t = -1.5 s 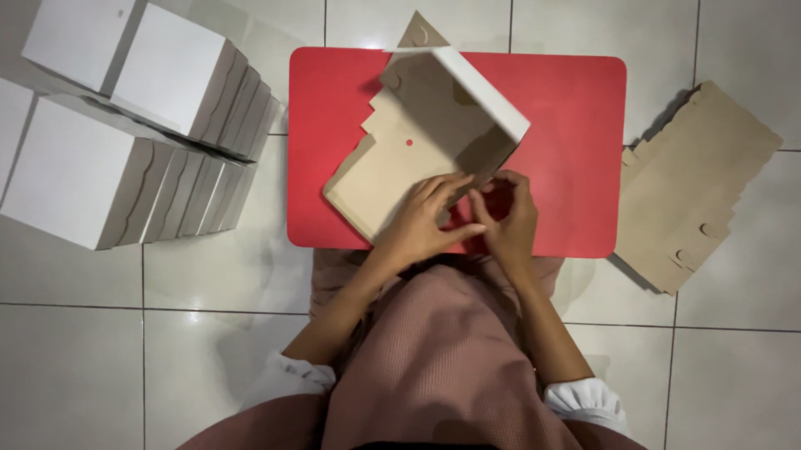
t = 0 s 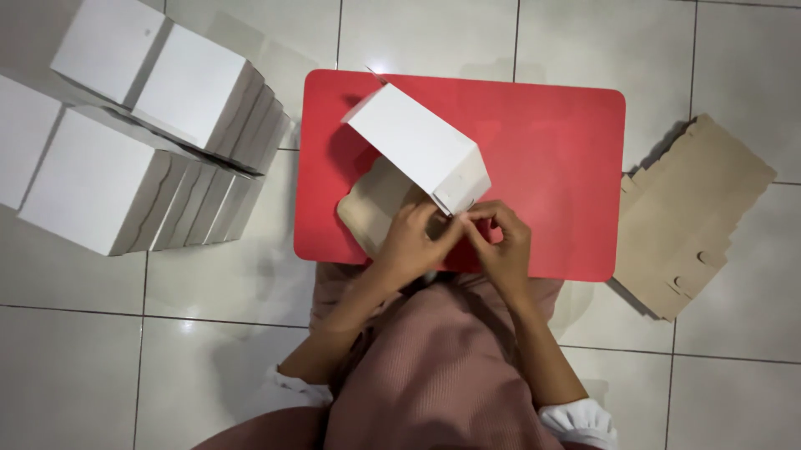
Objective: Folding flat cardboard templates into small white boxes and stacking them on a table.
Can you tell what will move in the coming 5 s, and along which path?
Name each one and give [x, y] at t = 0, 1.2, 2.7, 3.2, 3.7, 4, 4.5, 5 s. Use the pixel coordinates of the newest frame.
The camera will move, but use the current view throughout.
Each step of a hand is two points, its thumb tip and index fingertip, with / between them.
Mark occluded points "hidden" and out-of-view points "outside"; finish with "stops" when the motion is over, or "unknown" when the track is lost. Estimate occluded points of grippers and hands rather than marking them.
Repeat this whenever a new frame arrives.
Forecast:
white cardboard box with scalloped lid: [411, 162] [458, 198] [463, 204] [463, 204] [460, 200] [459, 200] [463, 201] [464, 191]
left hand: [468, 223]/[456, 221] [427, 152]/[461, 165] [475, 199]/[447, 183] [437, 220]/[465, 203] [476, 201]/[449, 182] [478, 203]/[448, 177] [484, 208]/[458, 184] [496, 248]/[493, 212]
right hand: [458, 221]/[464, 216] [523, 214]/[513, 183] [496, 189]/[499, 188] [489, 185]/[489, 186] [486, 190]/[488, 195] [485, 189]/[487, 193] [480, 190]/[484, 186] [478, 197]/[485, 162]

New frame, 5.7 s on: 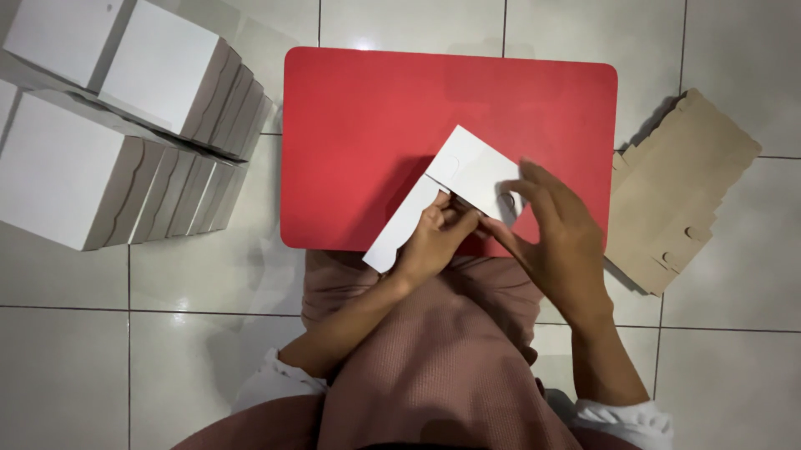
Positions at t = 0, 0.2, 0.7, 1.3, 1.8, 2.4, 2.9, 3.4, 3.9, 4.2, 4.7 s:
white cardboard box with scalloped lid: [453, 188] [453, 185] [455, 177] [451, 175] [446, 175] [462, 181] [465, 210] [464, 189] [464, 174] [471, 168] [460, 154]
left hand: [487, 218]/[477, 196] [482, 213]/[479, 194] [491, 208]/[484, 186] [478, 208]/[477, 189] [475, 203]/[477, 187] [376, 278]/[395, 252] [433, 207]/[436, 187] [454, 194]/[438, 137] [451, 190]/[435, 137] [453, 189]/[433, 132] [464, 218]/[468, 139]
right hand: [485, 214]/[509, 182] [500, 212]/[516, 204] [505, 191]/[511, 201] [500, 194]/[508, 203] [490, 201]/[495, 204] [546, 155]/[550, 141] [501, 169]/[517, 156] [465, 274]/[467, 206] [473, 232]/[468, 197] [478, 230]/[478, 189] [516, 197]/[538, 158]

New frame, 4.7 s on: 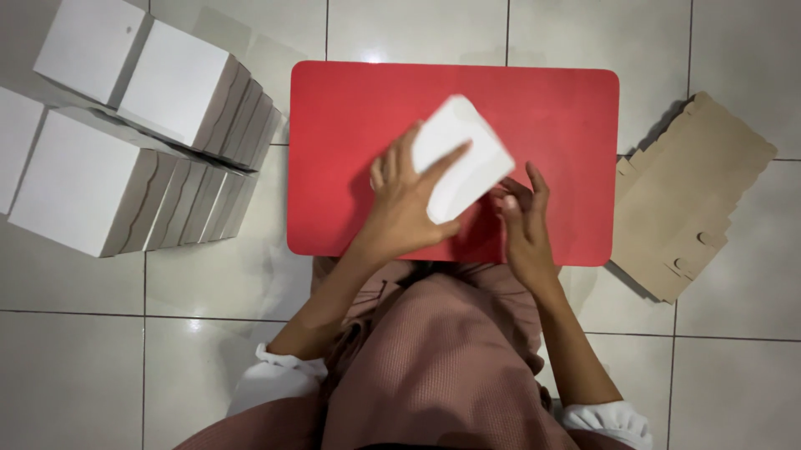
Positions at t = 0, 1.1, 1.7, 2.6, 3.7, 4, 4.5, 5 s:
white cardboard box with scalloped lid: [456, 157] [324, 89] outside outside hidden hidden hidden hidden
flat brown and white cardboard template: [687, 195] [687, 195] [687, 195] [687, 195] [687, 195] [631, 198] [628, 204] [644, 208]
left hand: [461, 221]/[463, 143] [336, 167]/[288, 137] [170, 59]/[23, 115] [220, 83]/[88, 127] [570, 216]/[594, 201] [565, 185]/[569, 178] [569, 194]/[550, 181] [650, 183]/[637, 194]
right hand: [511, 199]/[532, 160] [427, 108]/[431, 64] outside outside [617, 233]/[633, 210] [562, 270]/[579, 238] [560, 273]/[588, 237] [597, 269]/[617, 249]

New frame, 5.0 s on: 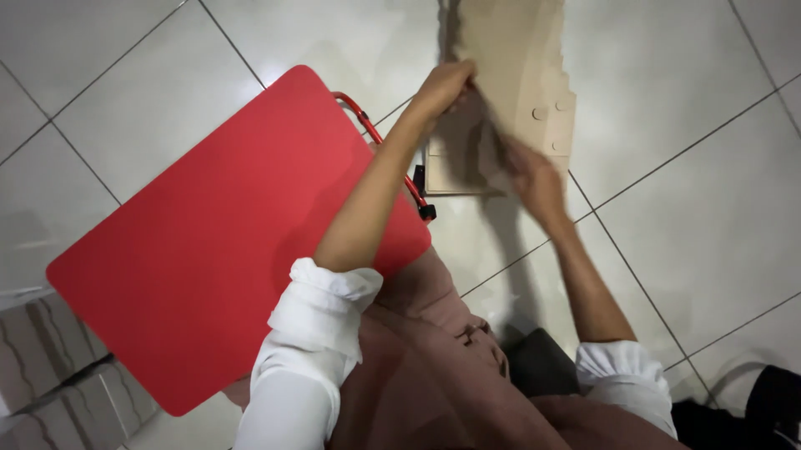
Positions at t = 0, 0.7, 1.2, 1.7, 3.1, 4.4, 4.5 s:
flat brown and white cardboard template: [498, 87] [310, 219] [256, 255] [270, 239] [299, 243] [313, 243] [314, 243]
left hand: [470, 68]/[468, 87] [272, 280]/[264, 258] [272, 351]/[283, 346] [320, 312]/[301, 277] [313, 278]/[286, 252] [298, 256]/[268, 228] [301, 256]/[269, 227]
right hand: [500, 176]/[508, 142] [379, 288]/[355, 284] [351, 316]/[353, 292] [344, 259]/[329, 208] [337, 260]/[319, 227] [312, 232]/[293, 187] [290, 224]/[268, 173]

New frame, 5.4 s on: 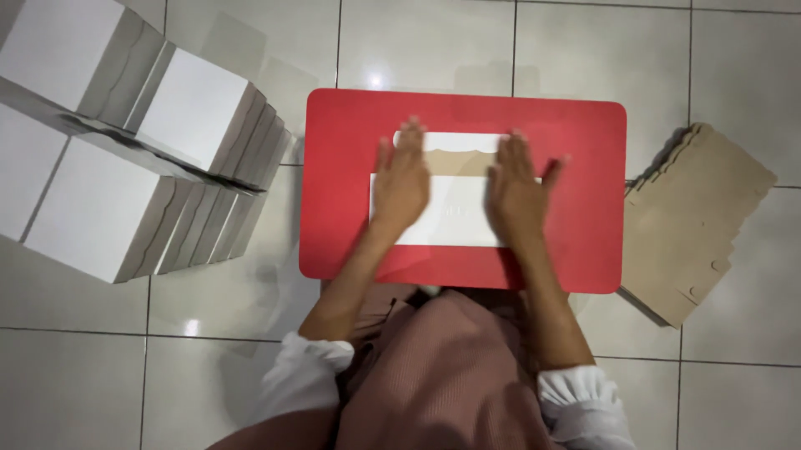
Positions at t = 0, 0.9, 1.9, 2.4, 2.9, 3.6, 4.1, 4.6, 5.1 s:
flat brown and white cardboard template: [457, 189] [449, 140] [439, 151] [442, 152] [448, 150] [447, 154] [453, 144] [450, 149] [447, 153]
left hand: [424, 166]/[422, 131] [368, 209]/[374, 212] [350, 241]/[341, 213] [394, 234]/[362, 202] [391, 221]/[358, 196] [370, 226]/[357, 202] [451, 270]/[422, 196] [436, 264]/[414, 184] [465, 275]/[439, 175]
right hand: [491, 167]/[497, 136] [546, 204]/[540, 200] [543, 222]/[556, 203] [562, 207]/[554, 187] [523, 206]/[552, 187] [587, 207]/[540, 173] [454, 236]/[465, 177] [504, 202]/[487, 176] [439, 200]/[454, 163]

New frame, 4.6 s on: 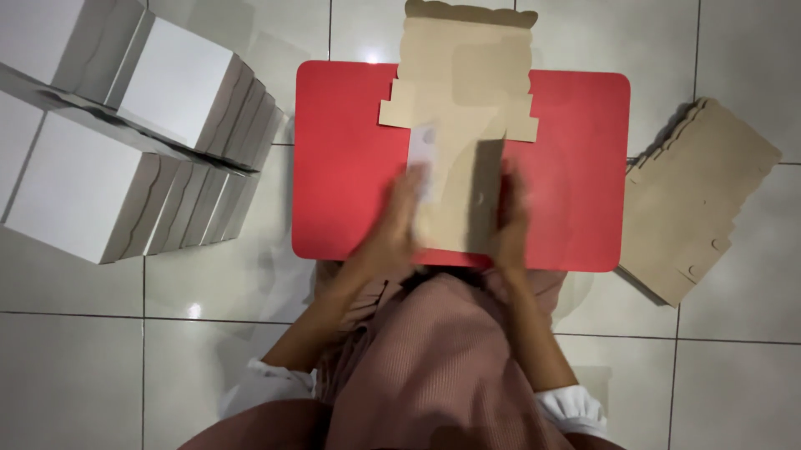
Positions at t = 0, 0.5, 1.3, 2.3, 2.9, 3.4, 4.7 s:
flat brown and white cardboard template: [459, 129] [455, 134] [467, 141] [447, 169] [465, 169] [419, 152] [423, 153]
left hand: [442, 248]/[421, 164] [469, 260]/[446, 156] [430, 204]/[422, 150] [480, 245]/[435, 155] [389, 193]/[409, 125] [471, 206]/[476, 167] [490, 179]/[497, 174]
right hand: [514, 185]/[497, 158] [445, 183]/[462, 144] [519, 137]/[528, 125] [439, 192]/[457, 149] [535, 179]/[515, 151] [501, 210]/[512, 167] [517, 174]/[523, 148]

